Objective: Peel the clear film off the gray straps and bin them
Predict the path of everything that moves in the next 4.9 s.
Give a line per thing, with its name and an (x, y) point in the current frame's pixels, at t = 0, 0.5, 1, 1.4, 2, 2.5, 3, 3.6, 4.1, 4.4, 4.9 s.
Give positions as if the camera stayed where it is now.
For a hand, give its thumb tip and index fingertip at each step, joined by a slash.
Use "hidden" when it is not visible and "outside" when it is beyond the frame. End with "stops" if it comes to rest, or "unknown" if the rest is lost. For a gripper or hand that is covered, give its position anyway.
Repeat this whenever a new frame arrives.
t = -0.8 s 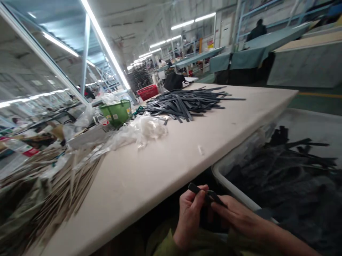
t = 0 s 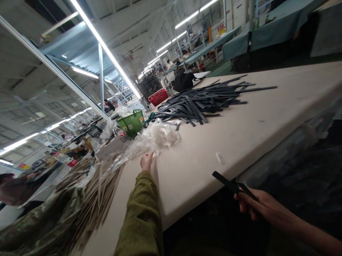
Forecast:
dark gray strap: (234, 187) (233, 187) (238, 182) (195, 169) (186, 159) (184, 158) (233, 188) (246, 212) (248, 208) (240, 216) (221, 204)
clear plastic film strip: (151, 150) (159, 155) (169, 184) (169, 177) (189, 191) (196, 193) (127, 132) (150, 166) (111, 128) (159, 150) (168, 170)
left hand: (151, 151)/(149, 151) (162, 158)/(163, 161) (156, 178)/(157, 176) (157, 159)/(161, 158) (166, 164)/(166, 166) (200, 198)/(202, 199) (117, 121)/(121, 119) (145, 155)/(144, 156) (82, 102)/(88, 102) (162, 151)/(164, 152) (186, 175)/(188, 177)
right hand: (237, 191)/(234, 200) (236, 190)/(235, 199) (235, 180)/(227, 189) (195, 174)/(184, 167) (186, 163)/(184, 166) (184, 162)/(183, 165) (229, 188)/(226, 197) (243, 213)/(243, 228) (247, 212)/(244, 226) (243, 219)/(242, 235) (226, 211)/(228, 223)

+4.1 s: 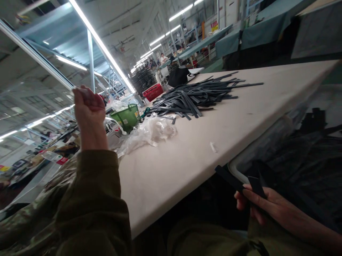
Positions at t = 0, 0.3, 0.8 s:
dark gray strap: (239, 186) (233, 193) (216, 186)
clear plastic film strip: (111, 119) (159, 141) (168, 160)
left hand: (80, 91)/(87, 91) (161, 142)/(164, 143) (184, 164)/(187, 165)
right hand: (239, 189)/(236, 202) (236, 194)/(235, 209) (221, 190)/(223, 201)

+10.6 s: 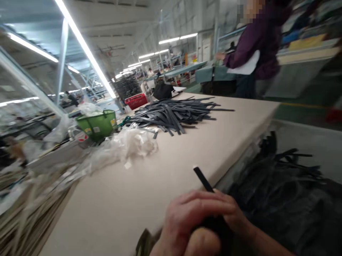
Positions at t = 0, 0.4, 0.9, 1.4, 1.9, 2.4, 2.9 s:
dark gray strap: (206, 183) (209, 176) (206, 177) (185, 192) (177, 192) (195, 195) (208, 237)
clear plastic film strip: hidden hidden (128, 162) (159, 189) (174, 187) (172, 186) (171, 179)
left hand: (216, 247)/(239, 218) (155, 161)/(155, 165) (140, 167)/(141, 172) (167, 221)/(173, 215) (172, 230)/(174, 224) (182, 217)/(183, 223) (183, 205)/(185, 208)
right hand: (209, 196)/(207, 205) (210, 186)/(206, 189) (209, 185)/(204, 190) (183, 203)/(183, 215) (174, 212)/(178, 217) (192, 210)/(191, 218) (209, 252)/outside

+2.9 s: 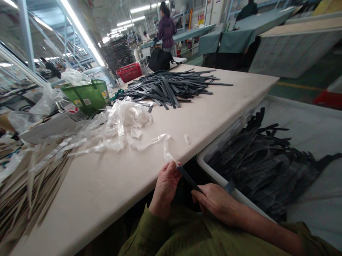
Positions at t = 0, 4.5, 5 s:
dark gray strap: (191, 181) (191, 186) (192, 193)
clear plastic film strip: (165, 142) (163, 173) (178, 185)
left hand: (174, 161)/(175, 164) (236, 211)/(237, 208) (231, 219)/(237, 207)

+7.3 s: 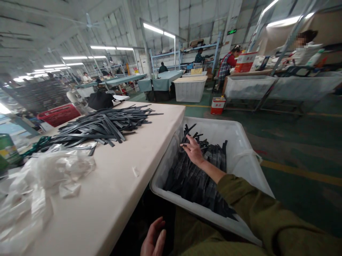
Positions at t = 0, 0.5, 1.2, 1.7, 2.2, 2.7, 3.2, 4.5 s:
clear plastic film strip: hidden hidden hidden hidden hidden (62, 192) (63, 183) (61, 206)
right hand: (181, 145)/(181, 147) (173, 173)/(171, 174) (137, 178)/(131, 181) (115, 195)/(111, 196) (115, 197)/(113, 196) (100, 187)/(98, 187) (66, 193)/(69, 191) (79, 215)/(85, 218)

